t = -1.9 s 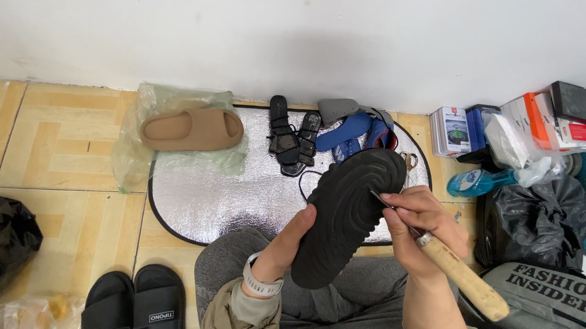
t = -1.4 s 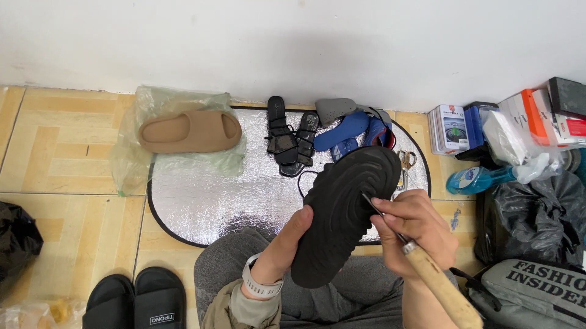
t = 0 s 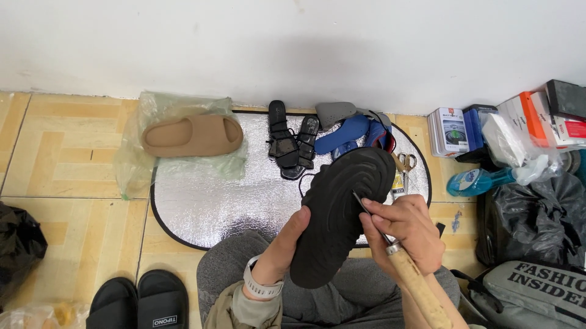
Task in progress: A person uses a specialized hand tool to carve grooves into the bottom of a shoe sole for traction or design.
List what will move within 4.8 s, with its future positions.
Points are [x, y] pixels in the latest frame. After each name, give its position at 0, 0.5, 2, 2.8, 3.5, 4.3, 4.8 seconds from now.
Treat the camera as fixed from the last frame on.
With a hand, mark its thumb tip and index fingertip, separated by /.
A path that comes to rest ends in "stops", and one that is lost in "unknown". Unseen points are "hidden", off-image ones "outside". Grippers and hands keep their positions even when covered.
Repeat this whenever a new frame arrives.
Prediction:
black slide sandal with swirl-grooved sole: [339, 214] [340, 215] [338, 211] [342, 213] [334, 209] [331, 207] [322, 205]
wooden-handled carving tool: [403, 263] [408, 267] [415, 249] [422, 284] [403, 265] [416, 256] [410, 254]
left hand: [304, 211]/[335, 209] [308, 212]/[336, 207] [299, 207]/[339, 207] [309, 206]/[343, 209] [298, 214]/[331, 201] [301, 220]/[325, 192] [285, 211]/[316, 193]
right hand: [365, 215]/[379, 227] [364, 221]/[375, 233] [369, 208]/[382, 213] [380, 250]/[385, 256] [363, 217]/[378, 226] [373, 215]/[389, 226] [369, 213]/[384, 222]

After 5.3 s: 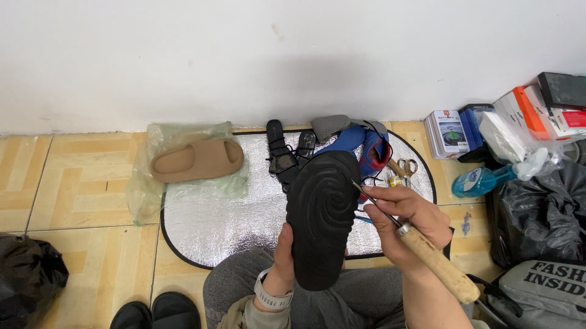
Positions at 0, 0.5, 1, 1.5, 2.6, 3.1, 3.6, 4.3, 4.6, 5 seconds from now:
wooden-handled carving tool: [417, 242] [424, 223] [438, 227] [399, 272] [385, 266] [405, 266] [385, 272] [403, 258] [399, 268] [383, 268]
left hand: [286, 226]/[320, 209] [287, 222]/[329, 217] [291, 220]/[330, 208] [305, 216]/[326, 193] [317, 249]/[314, 211] [282, 227]/[306, 207] [282, 233]/[310, 214] [306, 248]/[315, 210] [312, 251]/[308, 204] [301, 243]/[312, 210]
right hand: [365, 209]/[381, 214] [364, 199]/[379, 204] [378, 196]/[384, 205] [360, 229]/[371, 242] [356, 233]/[361, 241] [360, 234]/[373, 231] [344, 230]/[361, 241] [360, 221]/[371, 229] [361, 229]/[371, 236] [340, 237]/[353, 242]

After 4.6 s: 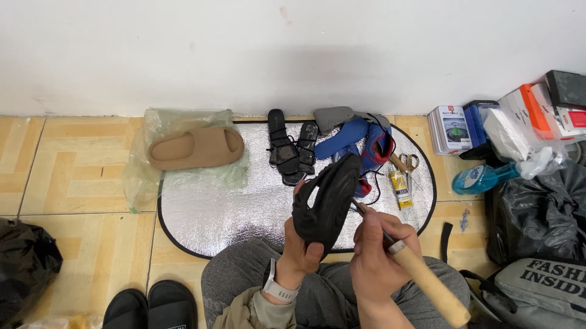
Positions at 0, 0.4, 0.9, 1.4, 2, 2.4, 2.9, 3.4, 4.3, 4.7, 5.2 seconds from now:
black slide sandal with swirl-grooved sole: [327, 204] [323, 201] [332, 210] [343, 222] [345, 226] [342, 225] [337, 220] [337, 221] [337, 221] [336, 218] [333, 223]
wooden-handled carving tool: [410, 261] [393, 261] [438, 240] [473, 231] [547, 173] [503, 223] [415, 276] [405, 276] [414, 276] [376, 281] [390, 283]
left hand: [321, 242]/[315, 194] [308, 233]/[319, 201] [300, 223]/[329, 200] [305, 224]/[336, 204] [309, 222]/[345, 214] [305, 222]/[352, 223] [301, 229]/[337, 216] [306, 238]/[328, 212] [318, 251]/[332, 201] [317, 250]/[326, 205] [316, 255]/[328, 217]
right hand: [372, 222]/[382, 229] [350, 229]/[363, 234] [378, 228]/[394, 231] [431, 220]/[417, 224] [467, 149]/[493, 148] [437, 220]/[440, 215] [390, 234]/[402, 237] [369, 233]/[384, 246] [382, 233]/[393, 249] [361, 238]/[369, 250] [367, 243]/[376, 255]

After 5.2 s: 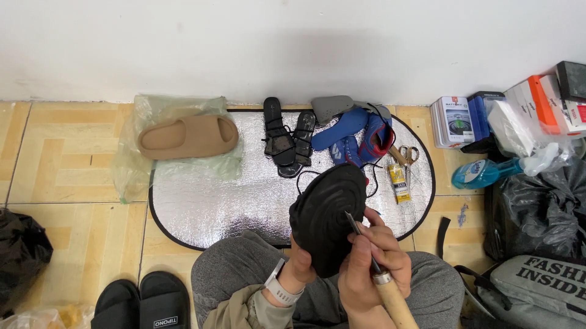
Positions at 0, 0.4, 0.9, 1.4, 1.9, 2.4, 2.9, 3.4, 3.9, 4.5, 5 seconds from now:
black slide sandal with swirl-grooved sole: [328, 217] [332, 213] [327, 214] [308, 219] stops
wooden-handled carving tool: [385, 282] [409, 260] [410, 263] [382, 270] [364, 278] [361, 280] [363, 281] [363, 279] [359, 279] [347, 283] [350, 280]
left hand: [309, 250]/[323, 211] [325, 261]/[305, 188] [324, 241]/[314, 191] [310, 236]/[304, 196] [307, 238]/[306, 203] [305, 240]/[299, 210] [304, 241]/[301, 216] [305, 240]/[302, 215] [307, 238]/[297, 205] [295, 238]/[295, 208] [287, 241]/[294, 208]
right hand: [362, 240]/[370, 254] [375, 232]/[390, 240] [361, 245]/[376, 247] [340, 242]/[346, 236] [324, 242]/[334, 249] [320, 236]/[332, 248] [321, 240]/[331, 248] [323, 241]/[334, 247] [319, 240]/[329, 246] [310, 244]/[319, 251] [312, 243]/[321, 249]

